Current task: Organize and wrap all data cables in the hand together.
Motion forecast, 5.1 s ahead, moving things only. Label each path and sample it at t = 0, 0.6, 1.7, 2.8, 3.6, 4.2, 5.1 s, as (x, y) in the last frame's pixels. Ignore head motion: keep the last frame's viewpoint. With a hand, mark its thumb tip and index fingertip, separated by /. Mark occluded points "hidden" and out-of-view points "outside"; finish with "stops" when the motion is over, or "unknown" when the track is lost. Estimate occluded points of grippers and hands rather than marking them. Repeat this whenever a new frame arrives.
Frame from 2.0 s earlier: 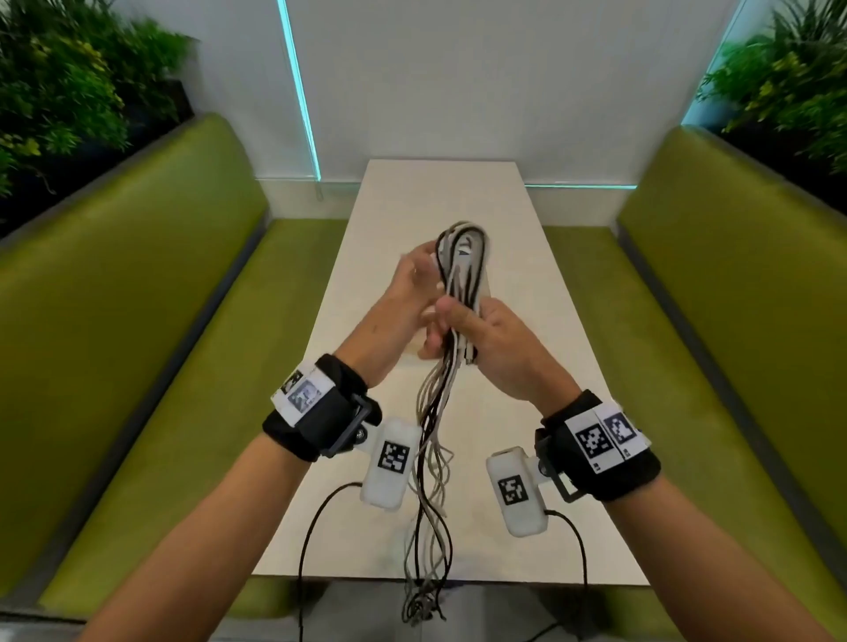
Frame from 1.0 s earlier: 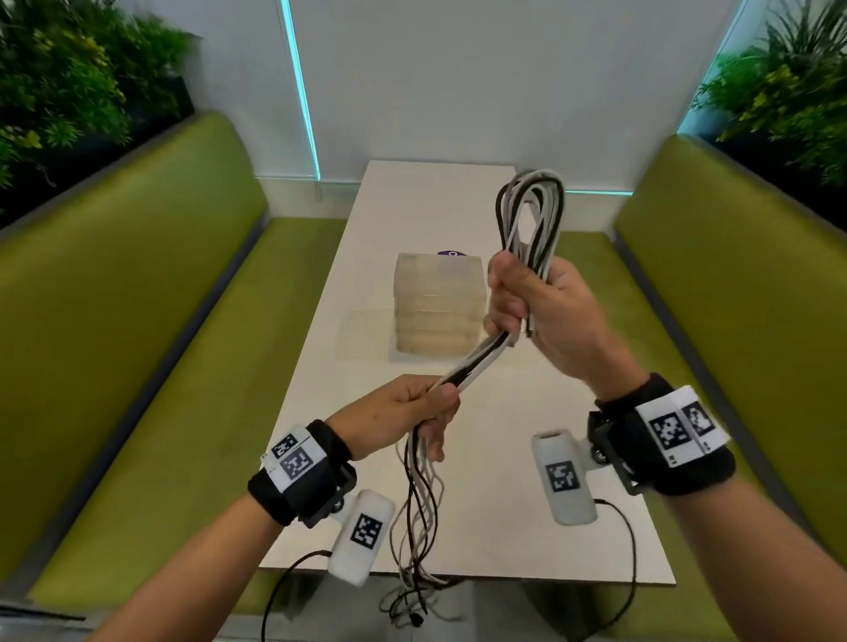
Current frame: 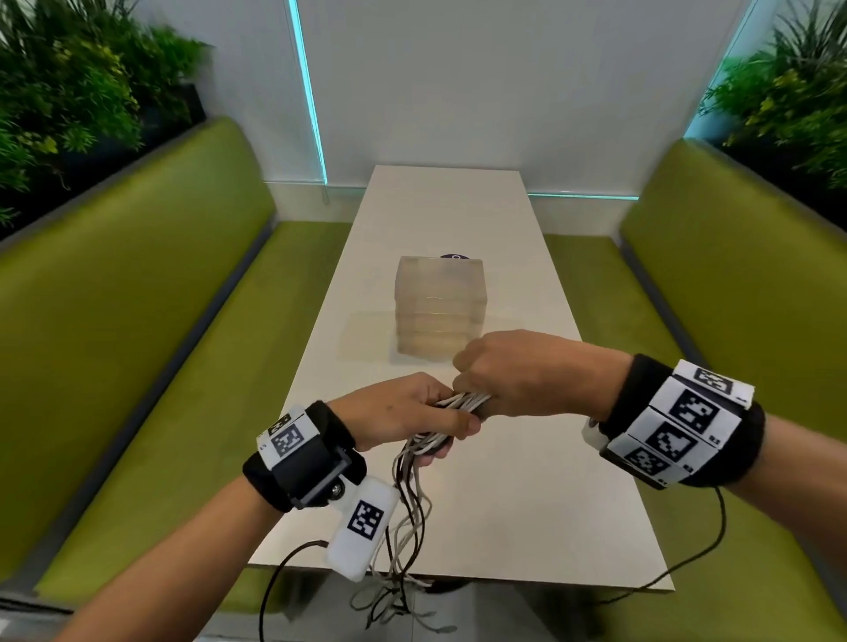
bundle of black and white data cables: (447, 413) (458, 415) (441, 295) (429, 332) (423, 345) (469, 299) (567, 240)
left hand: (475, 428)/(456, 438) (469, 429)/(448, 448) (398, 258)/(425, 268) (455, 299)/(428, 282) (452, 291)/(442, 298) (465, 346)/(441, 293) (441, 340)/(439, 375)
right hand: (456, 407)/(461, 400) (461, 438)/(470, 442) (430, 315)/(450, 329) (411, 372)/(413, 377) (394, 373)/(411, 403) (432, 312)/(426, 337) (524, 229)/(521, 251)

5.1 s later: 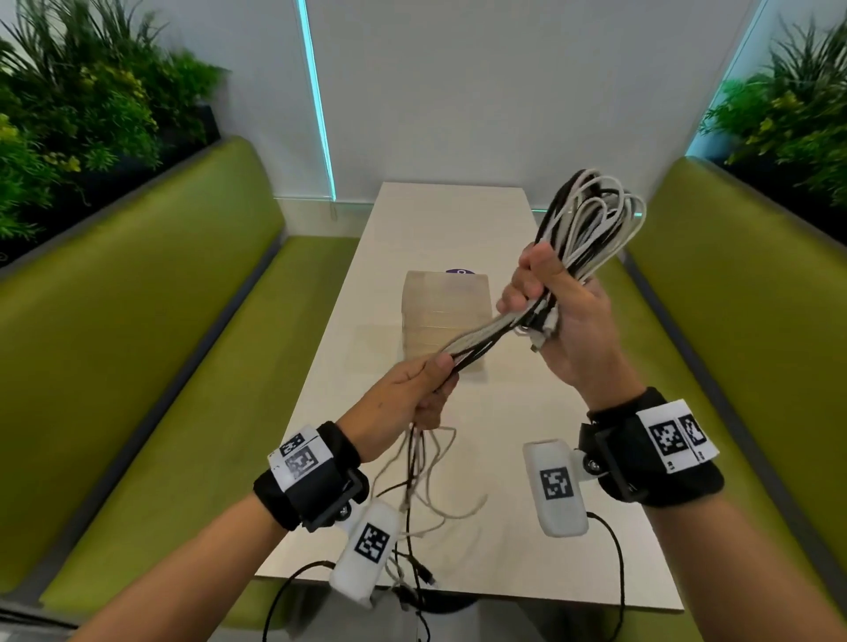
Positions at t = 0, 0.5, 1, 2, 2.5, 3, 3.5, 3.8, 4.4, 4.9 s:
bundle of black and white data cables: (569, 258) (471, 363) (454, 416) (474, 319) (464, 261) (430, 320) (416, 361) (417, 371) (450, 349) (498, 316)
left hand: (448, 353)/(445, 388) (431, 348)/(453, 386) (498, 435)/(491, 434) (458, 377)/(466, 386) (407, 297)/(425, 308) (361, 271)/(413, 275) (443, 333)/(435, 314) (453, 323)/(429, 334) (459, 398)/(419, 284) (444, 393)/(427, 423)
right hand: (528, 248)/(525, 268) (468, 419)/(475, 398) (478, 410)/(478, 402) (484, 336)/(508, 325) (461, 300)/(468, 303) (400, 360)/(402, 339) (389, 405)/(378, 372) (385, 406)/(387, 395) (406, 385)/(411, 379) (464, 354)/(474, 360)

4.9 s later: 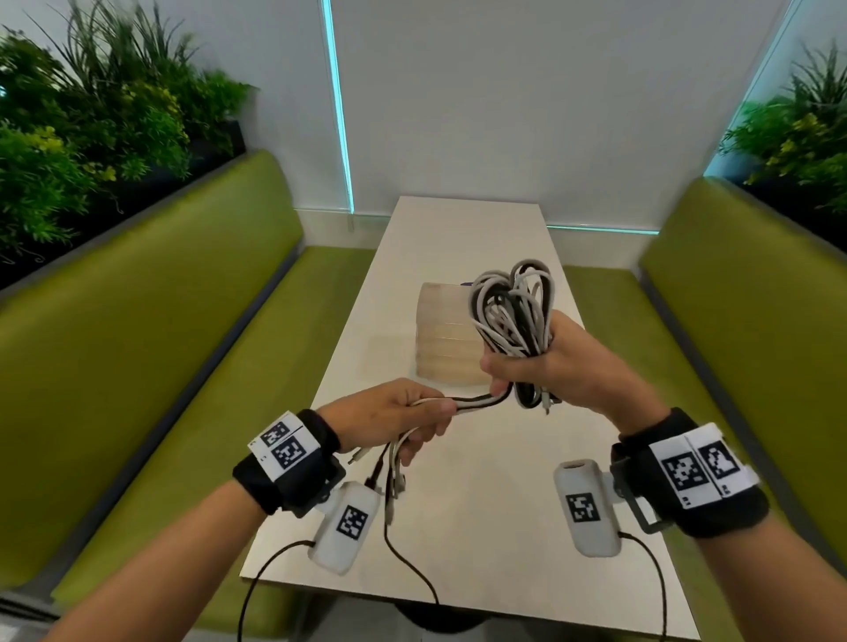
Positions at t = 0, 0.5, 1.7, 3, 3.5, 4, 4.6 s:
bundle of black and white data cables: (513, 328) (487, 388) (470, 442) (471, 331) (455, 351) (449, 350) (512, 315)
left hand: (458, 403)/(440, 432) (472, 402)/(461, 427) (481, 472)/(486, 456) (418, 310)/(438, 304) (391, 293)/(447, 303) (474, 346)/(442, 283) (459, 379)/(466, 409)
right hand: (479, 365)/(489, 371) (484, 447)/(488, 425) (483, 487)/(476, 455) (454, 366)/(457, 362) (416, 389)/(418, 356) (427, 394)/(418, 362) (474, 342)/(477, 332)

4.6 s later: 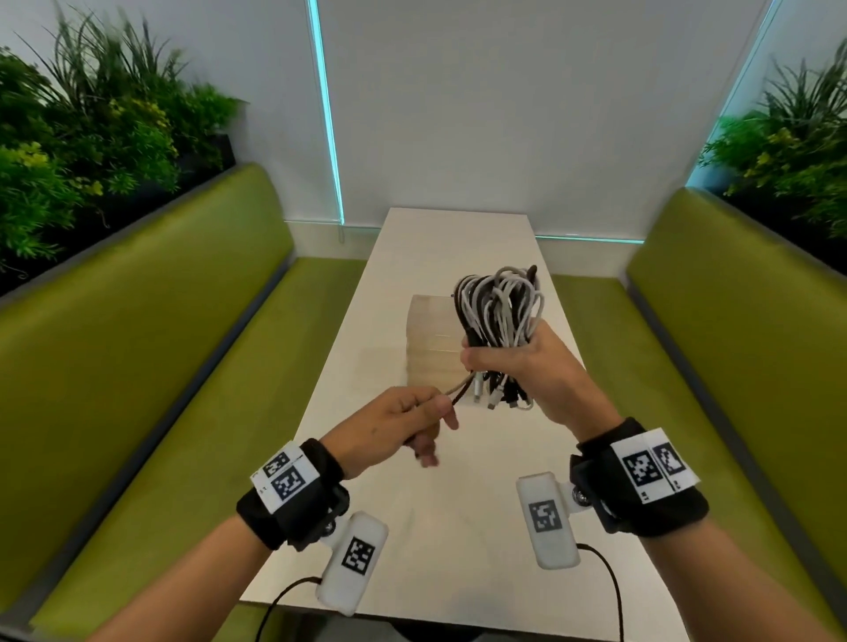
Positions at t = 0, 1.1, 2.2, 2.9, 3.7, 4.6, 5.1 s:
bundle of black and white data cables: (499, 331) (479, 340) (480, 337) (462, 344) (457, 342) (524, 329) (476, 375)
left hand: (448, 395)/(455, 424) (445, 317)/(446, 306) (446, 337)/(468, 306) (490, 320)/(467, 309) (484, 318)/(450, 289) (439, 399)/(446, 402) (428, 377)/(432, 376)
right hand: (462, 358)/(465, 348) (446, 362)/(449, 348) (441, 362)/(443, 344) (426, 365)/(430, 342) (424, 371)/(421, 336) (482, 354)/(482, 344) (442, 394)/(434, 391)

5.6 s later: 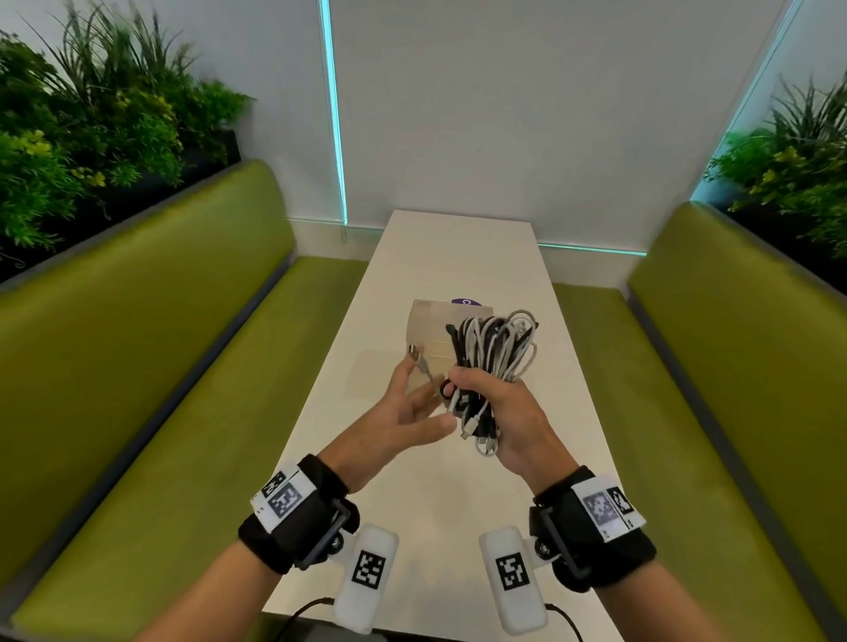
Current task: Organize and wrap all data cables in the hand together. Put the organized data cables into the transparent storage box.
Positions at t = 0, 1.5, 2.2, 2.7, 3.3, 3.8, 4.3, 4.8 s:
bundle of black and white data cables: (490, 368) (354, 377) (366, 418) (381, 463) (394, 447) (398, 449) (410, 468) (453, 470)
transparent storage box with drawers: (443, 339) (443, 339) (434, 377) (453, 421) stops
clear drawer with yellow handle: hidden hidden (423, 435) (446, 484) (440, 499) (435, 539) (432, 551) (432, 551)
left hand: (459, 425)/(428, 346) (372, 362)/(357, 340) (382, 429)/(402, 393) (383, 476)/(423, 425) (398, 467)/(420, 426) (402, 468)/(419, 427) (439, 452)/(441, 409) (424, 416)/(405, 377)
right hand: (450, 374)/(447, 372) (372, 424)/(373, 384) (451, 417)/(443, 390) (485, 447)/(471, 425) (446, 528)/(443, 508) (440, 568)/(433, 558) (380, 494)/(400, 428) (421, 477)/(421, 461)

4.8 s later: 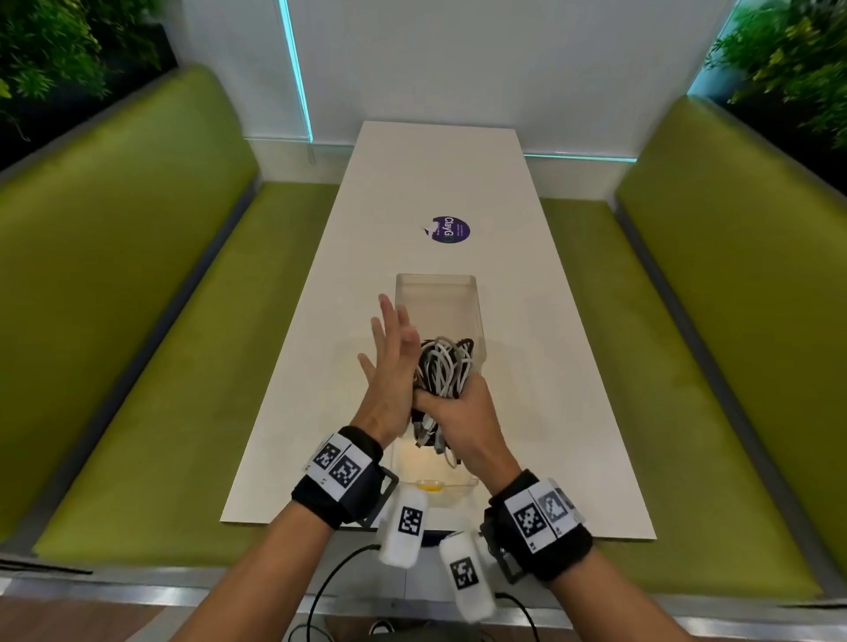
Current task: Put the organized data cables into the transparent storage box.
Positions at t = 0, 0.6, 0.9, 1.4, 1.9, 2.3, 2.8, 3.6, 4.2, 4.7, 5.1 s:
bundle of black and white data cables: (442, 381) (422, 413) (439, 416) (426, 397) (433, 403) (434, 404) (428, 398) (430, 410) (432, 399) (427, 405) (427, 410)
transparent storage box with drawers: (441, 324) (441, 324) (441, 324) (422, 314) stops
clear drawer with yellow handle: (433, 461) (433, 461) (433, 461) (420, 427) (431, 420) stops
left hand: (409, 327)/(386, 291) (414, 376)/(440, 342) (407, 368)/(439, 343) (400, 361)/(435, 335) (405, 358)/(433, 331) (411, 359)/(434, 332) (391, 388)/(391, 352) (440, 459)/(435, 407) (431, 434)/(430, 428) stops
right hand: (410, 391)/(410, 375) (434, 427)/(438, 424) (448, 440)/(460, 443) (427, 407)/(459, 397) (413, 409)/(424, 390) (409, 436)/(423, 410) (413, 406)/(420, 401) (446, 452)/(437, 399) (429, 430)/(422, 411) (436, 444)/(425, 431) (449, 433)/(439, 423)

